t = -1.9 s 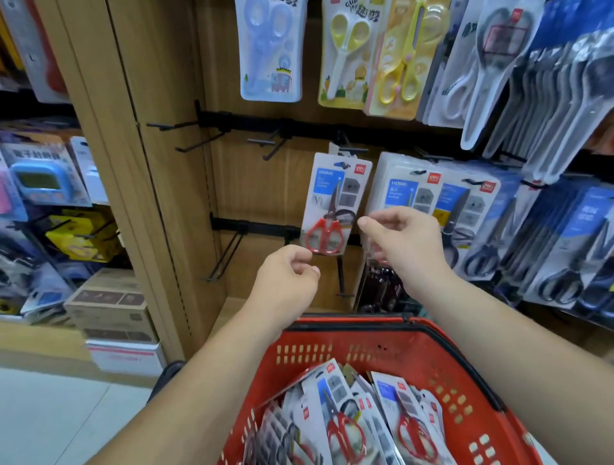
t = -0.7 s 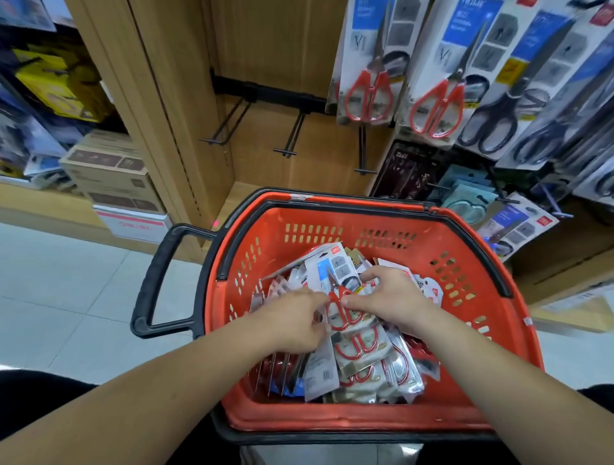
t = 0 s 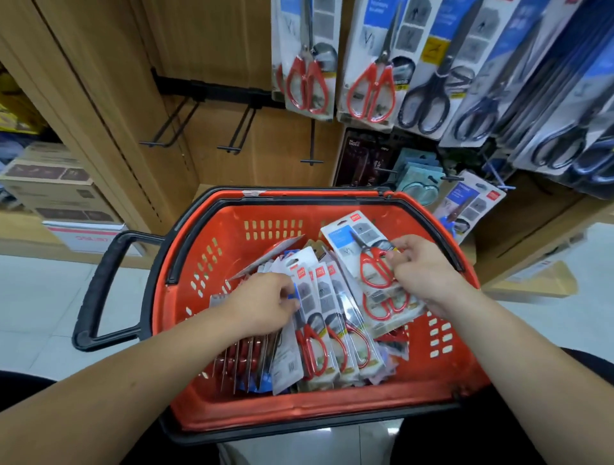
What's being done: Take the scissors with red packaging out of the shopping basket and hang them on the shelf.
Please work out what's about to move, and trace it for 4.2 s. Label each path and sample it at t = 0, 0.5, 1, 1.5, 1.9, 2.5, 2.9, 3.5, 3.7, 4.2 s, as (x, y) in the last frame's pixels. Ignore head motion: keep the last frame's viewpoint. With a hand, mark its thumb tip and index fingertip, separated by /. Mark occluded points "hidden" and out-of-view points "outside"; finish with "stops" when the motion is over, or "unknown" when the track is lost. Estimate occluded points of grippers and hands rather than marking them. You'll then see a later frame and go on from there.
red-handled scissors pack: (366, 257) (353, 273) (365, 279) (348, 275) (361, 262) (374, 244) (387, 236) (376, 242) (375, 236) (387, 212)
stack of red-handled scissors packs: (315, 326) (323, 317) (337, 310) (335, 322) (356, 322) (384, 308) (362, 285) (356, 270) (351, 261) (334, 214)
left hand: (297, 299)/(292, 294) (337, 349)/(318, 280) (322, 305)/(310, 272) (319, 293)/(330, 284) (341, 289)/(347, 266) (351, 264)/(357, 237) (330, 276)/(336, 248) (334, 245)/(346, 229) (342, 246)/(348, 222) (317, 200)/(309, 157)
right hand: (386, 254)/(387, 247) (375, 291)/(366, 280) (381, 303)/(371, 291) (362, 298)/(357, 285) (365, 284)/(368, 259) (383, 272)/(380, 242) (397, 262)/(393, 234) (383, 272)/(376, 248) (382, 268)/(374, 244) (387, 219)/(394, 193)

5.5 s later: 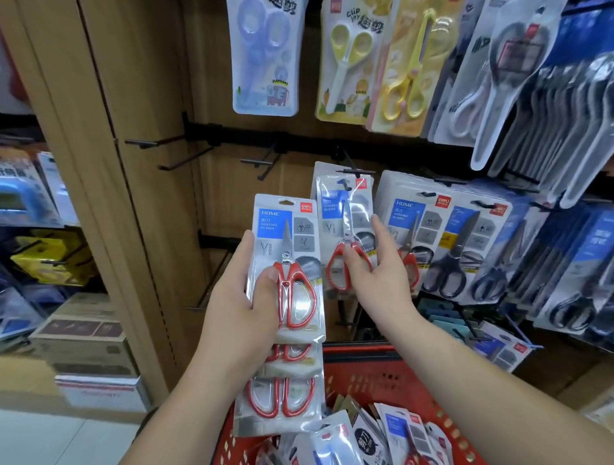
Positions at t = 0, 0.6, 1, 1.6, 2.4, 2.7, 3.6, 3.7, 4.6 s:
red-handled scissors pack: (347, 235) (360, 198) (360, 198) hidden hidden hidden hidden hidden hidden
stack of red-handled scissors packs: (285, 297) (341, 312) (340, 334) (290, 295) (305, 292) (336, 310) (284, 282) (286, 283) (302, 275)
red-handled scissors pack: hidden (349, 272) (370, 263) (370, 253) (350, 208) (350, 208) hidden hidden hidden
red-handled scissors pack: hidden hidden hidden (288, 268) (302, 265) (339, 279) (360, 252) (352, 242) (347, 203)
left hand: (276, 262)/(270, 221) (368, 341)/(349, 258) (355, 321)/(313, 249) (296, 293)/(268, 228) (311, 291)/(271, 226) (358, 347)/(321, 247) (293, 291)/(245, 218) (295, 290)/(247, 216) (304, 290)/(286, 237)
right hand: (346, 245)/(369, 213) (364, 274)/(366, 251) (383, 267)/(395, 241) (382, 278)/(403, 233) (347, 243)/(346, 231) (342, 273)/(350, 252) (359, 259)/(386, 216) (354, 253)/(382, 211) (336, 263)/(331, 243)

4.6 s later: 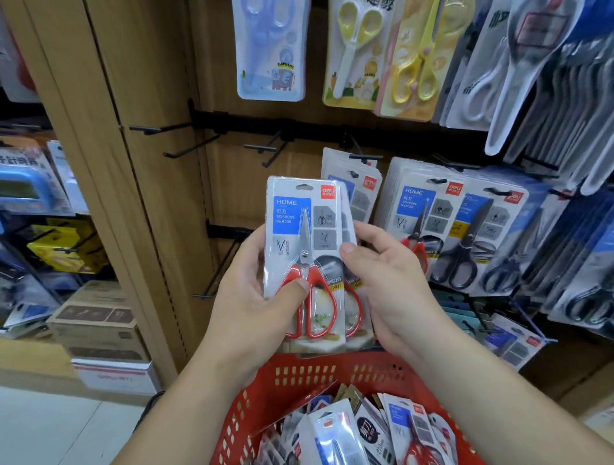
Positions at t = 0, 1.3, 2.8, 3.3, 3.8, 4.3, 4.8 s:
stack of red-handled scissors packs: (307, 264) (344, 234) (344, 223) stops
red-handled scissors pack: (411, 431) (411, 431) (414, 454) outside (465, 431) (420, 436) (417, 417)
red-handled scissors pack: (334, 441) (334, 441) outside outside (395, 445) outside (383, 455)
left hand: (308, 277)/(290, 224) (342, 256)/(313, 199) outside/(355, 439) outside/(342, 393) (360, 425)/(366, 415) (352, 436)/(357, 439) (350, 420)/(353, 429)
right hand: (341, 251)/(337, 231) (387, 227)/(381, 215) outside/(408, 445) outside/(437, 439) (465, 440)/(478, 406) (426, 450)/(430, 406) (421, 435)/(426, 393)

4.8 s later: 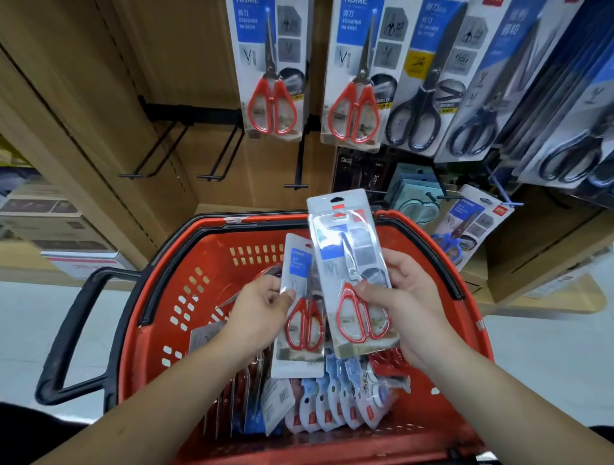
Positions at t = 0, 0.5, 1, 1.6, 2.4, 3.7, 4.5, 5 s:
red-handled scissors pack: (353, 278) (333, 267) (319, 266) (314, 282) (351, 256) (326, 170) (273, 30) outside
red-handled scissors pack: hidden hidden hidden (269, 218) (271, 247) (244, 188) (227, 125) (253, 119)
left hand: (292, 285)/(295, 292) (306, 261)/(325, 264) (308, 274)/(312, 265) (260, 237)/(299, 253) (244, 230)/(255, 226) (222, 178)/(200, 136) (189, 92)/(133, 16) (215, 108)/(176, 31)
right hand: (354, 292)/(366, 258) (342, 278)/(346, 249) (330, 286)/(341, 256) (339, 304)/(343, 264) (360, 281)/(360, 262) (340, 177)/(388, 98) (274, 70)/outside (260, 72)/outside

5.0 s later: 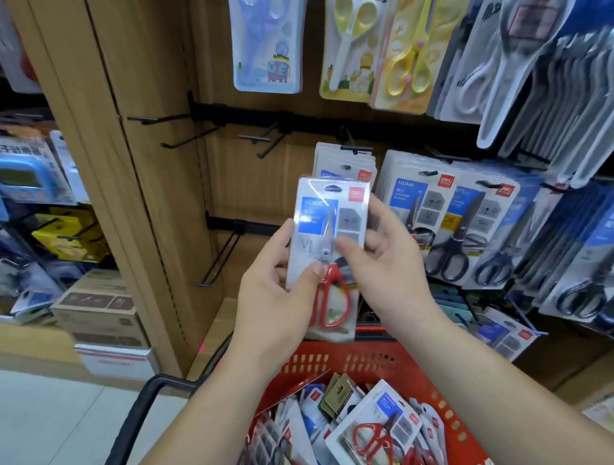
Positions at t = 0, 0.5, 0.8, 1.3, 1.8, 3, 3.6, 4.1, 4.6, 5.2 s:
red-handled scissors pack: (327, 257) (343, 224) (344, 234) (348, 224) (342, 218) (335, 219) stops
red-handled scissors pack: (377, 430) (377, 430) (377, 430) (377, 430) (377, 430) (355, 426) (389, 419) (404, 407) (426, 373) (366, 240)
red-handled scissors pack: hidden hidden hidden hidden hidden hidden (346, 418) (376, 375) (372, 363) (295, 248)
dark red scissors packs with gold tops: hidden hidden hidden hidden hidden (414, 460) hidden hidden hidden (355, 409)
left hand: (319, 261)/(311, 221) (314, 271)/(313, 246) (312, 270)/(302, 239) (318, 278)/(305, 245) (317, 281)/(312, 251) (339, 442)/(331, 431) (357, 432)/(368, 429) (394, 429)/(393, 394) (410, 410)/(384, 337) (327, 280)/(291, 211)
right hand: (348, 235)/(361, 191) (352, 214)/(372, 161) (352, 221)/(368, 168) (357, 216)/(373, 165) (364, 214)/(378, 187) (401, 415)/(413, 435) (408, 436)/(399, 391) (410, 397)/(400, 384) (416, 365)/(411, 344) (376, 226)/(373, 203)

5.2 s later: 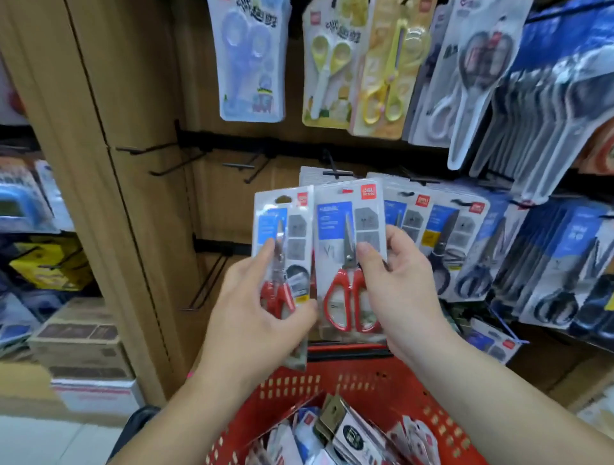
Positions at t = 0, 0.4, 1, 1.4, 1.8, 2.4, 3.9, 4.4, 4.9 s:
red-handled scissors pack: (350, 259) (330, 246) (336, 241) (324, 230) (319, 241) stops
red-handled scissors pack: (282, 268) (261, 263) (255, 259) (254, 247) (249, 242) (255, 229) stops
red-handled scissors pack: hidden hidden hidden hidden hidden hidden (284, 420) (322, 400) (316, 408)
dark red scissors packs with gold tops: (353, 436) (353, 436) (353, 436) (353, 436) (353, 436) (353, 436) (370, 457) outside outside
left hand: (314, 300)/(277, 234) (287, 286)/(254, 228) (278, 282)/(246, 227) (269, 286)/(237, 234) (268, 270)/(235, 222) (269, 311)/(251, 270) (332, 422)/(317, 413) (324, 414)/(323, 412) (301, 411)/(300, 416)
right hand: (358, 245)/(355, 224) (336, 231)/(355, 189) (339, 223)/(355, 193) (312, 216)/(308, 213) (292, 212)/(285, 217) (305, 269)/(302, 283) (389, 459)/(380, 446) (378, 455)/(378, 443) (343, 394)/(342, 410)

